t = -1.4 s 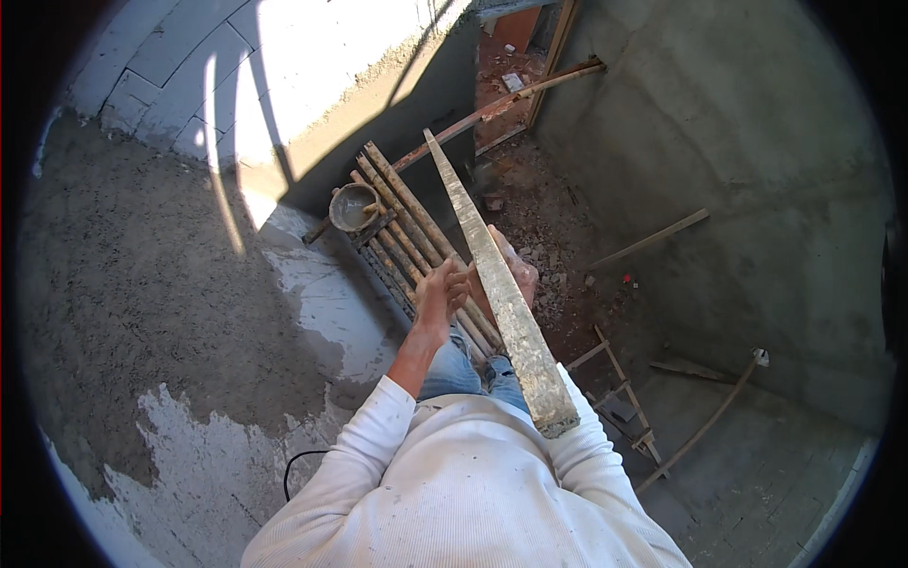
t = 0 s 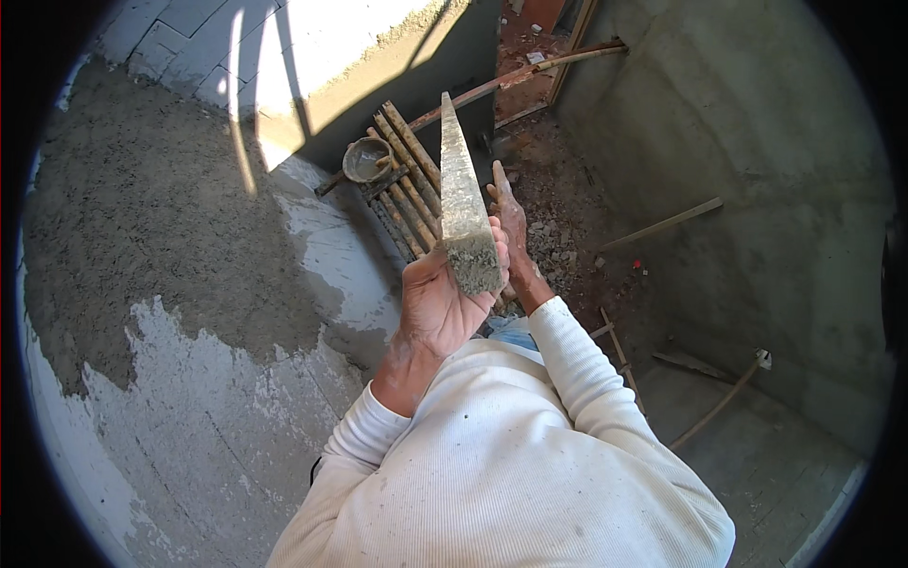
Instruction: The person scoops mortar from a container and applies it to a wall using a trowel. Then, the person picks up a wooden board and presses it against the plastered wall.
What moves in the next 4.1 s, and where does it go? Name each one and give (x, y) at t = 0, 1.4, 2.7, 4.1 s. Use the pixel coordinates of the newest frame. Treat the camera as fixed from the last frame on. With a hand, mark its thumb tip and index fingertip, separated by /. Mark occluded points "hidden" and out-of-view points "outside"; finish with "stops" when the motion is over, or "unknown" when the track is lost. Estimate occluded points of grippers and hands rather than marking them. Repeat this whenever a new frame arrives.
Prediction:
long mortar-covered wooden screed board: (463, 199) (544, 115) (296, 175) (332, 203)
left hand: (437, 242)/(489, 216) (559, 156)/(518, 129) (291, 390)/(303, 389) (365, 274)/(360, 266)
right hand: (459, 216)/(499, 167) (772, 42)/outside (299, 210)/(295, 190) (314, 229)/(307, 222)

